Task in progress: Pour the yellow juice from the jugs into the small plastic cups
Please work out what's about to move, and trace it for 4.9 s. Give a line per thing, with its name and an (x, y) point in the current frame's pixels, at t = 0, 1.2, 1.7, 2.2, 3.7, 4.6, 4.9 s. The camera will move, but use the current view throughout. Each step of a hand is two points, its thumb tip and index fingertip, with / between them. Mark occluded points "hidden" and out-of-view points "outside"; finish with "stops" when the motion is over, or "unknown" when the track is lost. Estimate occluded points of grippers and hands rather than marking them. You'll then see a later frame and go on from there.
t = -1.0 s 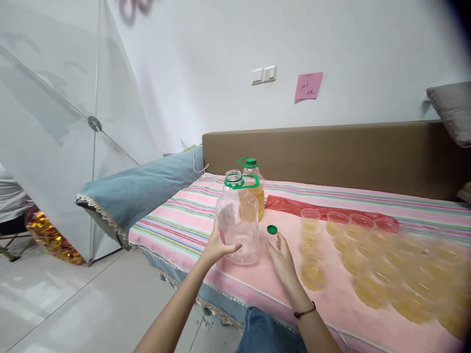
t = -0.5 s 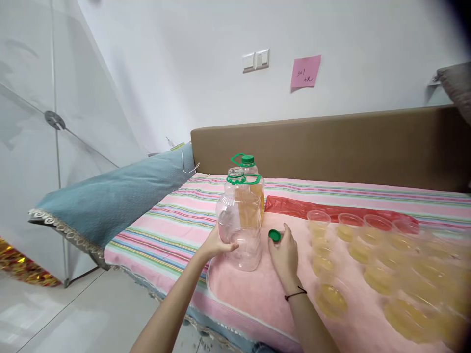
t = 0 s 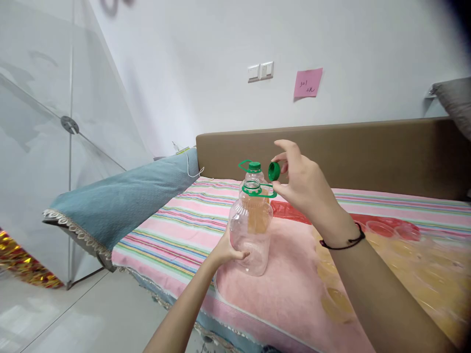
empty clear plastic jug with green handle: (251, 229) (248, 231) (247, 228) (251, 218) stops
green jug cap: (274, 172) (246, 183) (248, 172) stops
left hand: (249, 254)/(242, 218) (249, 254)/(237, 216) (242, 252)/(227, 220) outside outside/(362, 236) outside/(362, 234) outside/(363, 235)
right hand: (278, 181)/(271, 148) (224, 180)/(249, 180) outside outside outside outside outside

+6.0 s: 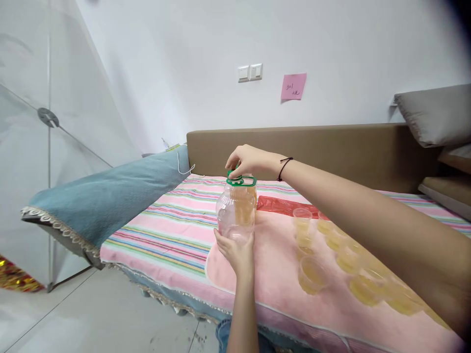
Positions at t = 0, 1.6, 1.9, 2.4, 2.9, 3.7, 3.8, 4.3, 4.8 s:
empty clear plastic jug with green handle: (236, 216) (236, 213) (236, 212) (240, 211) (248, 206) stops
green jug cap: (234, 175) hidden (262, 226) stops
small clear plastic cup: (312, 277) (312, 277) (312, 277) (312, 277) (312, 277) (320, 266) (325, 267) (343, 277) (340, 270)
small clear plastic cup: (404, 287) (404, 287) (404, 287) (404, 287) (404, 287) (404, 287) (408, 285) (415, 292) (432, 304)
left hand: (249, 232)/(213, 227) (253, 229)/(215, 226) (253, 230)/(215, 225) (260, 234)/(223, 223) (334, 279)/(303, 246) (342, 277)/(314, 249) (349, 279)/(319, 249) (369, 286)/(337, 258) (366, 281)/(340, 251)

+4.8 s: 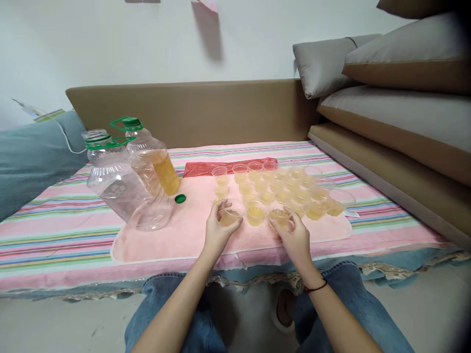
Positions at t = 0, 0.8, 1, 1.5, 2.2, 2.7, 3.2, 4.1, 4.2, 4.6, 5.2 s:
small clear plastic cup: (230, 217) (236, 211) (237, 210) (239, 209) (241, 208) stops
small clear plastic cup: (280, 219) (283, 215) (283, 214) (281, 212) (280, 211) stops
left hand: (241, 219)/(227, 202) (241, 214)/(235, 194) (240, 214)/(237, 193) (240, 214)/(241, 192) (241, 214)/(243, 192) stops
right hand: (271, 218)/(282, 208) (275, 214)/(286, 200) (277, 214)/(286, 199) (276, 212)/(284, 198) (277, 210)/(282, 195) stops

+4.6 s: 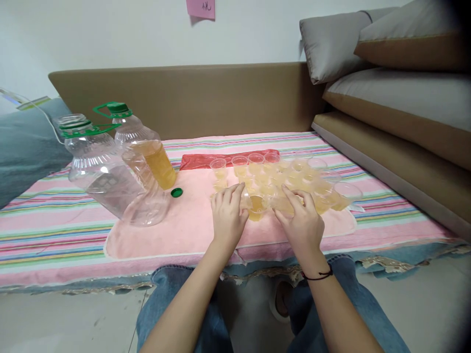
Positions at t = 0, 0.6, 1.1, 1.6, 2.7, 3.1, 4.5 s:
small clear plastic cup: (242, 201) (243, 201) (243, 200) (241, 197) (232, 169) (240, 172) (245, 175)
small clear plastic cup: (280, 203) (280, 203) (280, 202) (282, 200) (272, 168) (270, 173) (264, 175)
left hand: (241, 208)/(244, 185) (240, 208)/(245, 185) (241, 208)/(245, 185) (243, 204)/(237, 183) (238, 177)/(233, 158) (240, 180)/(242, 161) (239, 178)/(252, 165)
right hand: (280, 207)/(283, 187) (281, 206)/(282, 186) (280, 205)/(282, 186) (277, 203)/(286, 185) (267, 174)/(274, 158) (269, 179)/(269, 162) (271, 179)/(262, 163)

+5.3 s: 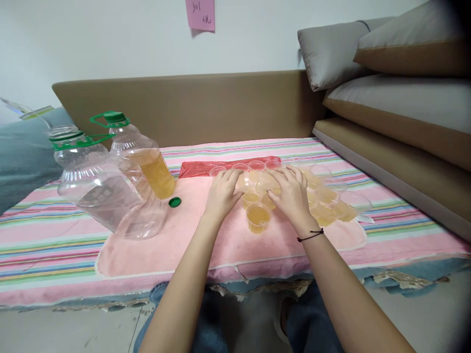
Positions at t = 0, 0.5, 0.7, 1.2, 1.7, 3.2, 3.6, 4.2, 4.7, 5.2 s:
small clear plastic cup: (240, 183) (229, 182) (229, 183) (238, 180) (238, 181) (239, 202) (175, 208) (180, 205) (337, 164) (373, 181)
small clear plastic cup: (266, 183) (258, 184) (256, 184) (273, 178) (277, 178) (250, 195) (174, 205) (179, 200) (343, 156) (376, 178)
left hand: (241, 190)/(245, 174) (234, 188)/(230, 169) (233, 188)/(229, 169) (239, 188)/(250, 177) (247, 188)/(237, 170) (251, 213)/(239, 191) (191, 210)/(172, 197) (198, 214)/(183, 198) (246, 193)/(235, 176) (203, 179)/(190, 173)
right hand: (273, 189)/(267, 172) (270, 185)/(253, 176) (270, 185)/(251, 178) (274, 185)/(277, 167) (271, 185)/(280, 168) (259, 203)/(269, 163) (282, 187)/(292, 162) (264, 208)/(269, 182) (330, 179)/(334, 160) (373, 180)/(375, 178)

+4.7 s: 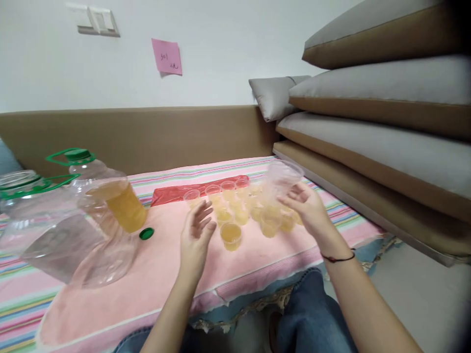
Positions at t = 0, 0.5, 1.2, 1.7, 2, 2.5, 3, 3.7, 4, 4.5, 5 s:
small clear plastic cup: (280, 185) (319, 191) stops
small clear plastic cup: (282, 180) (320, 188) stops
small clear plastic cup: (270, 225) (270, 225) (270, 225) (270, 225) (270, 225) (268, 224) (270, 222) (279, 205) stops
small clear plastic cup: (305, 215) (305, 215) (305, 215) (305, 215) (310, 208) stops
left hand: (214, 218)/(206, 203) (177, 209)/(164, 204) (170, 207)/(161, 202) (170, 210)/(164, 205) (245, 239)/(250, 238) (278, 233)/(263, 218) (280, 224)/(268, 215) (288, 210)/(281, 193) (285, 211)/(279, 193) stops
right hand: (277, 198)/(280, 183) (319, 191)/(320, 188) (315, 213)/(319, 203) (302, 216)/(307, 205) (310, 209)/(318, 197) (307, 206)/(316, 196) (308, 211)/(316, 198) (309, 211)/(312, 196) stops

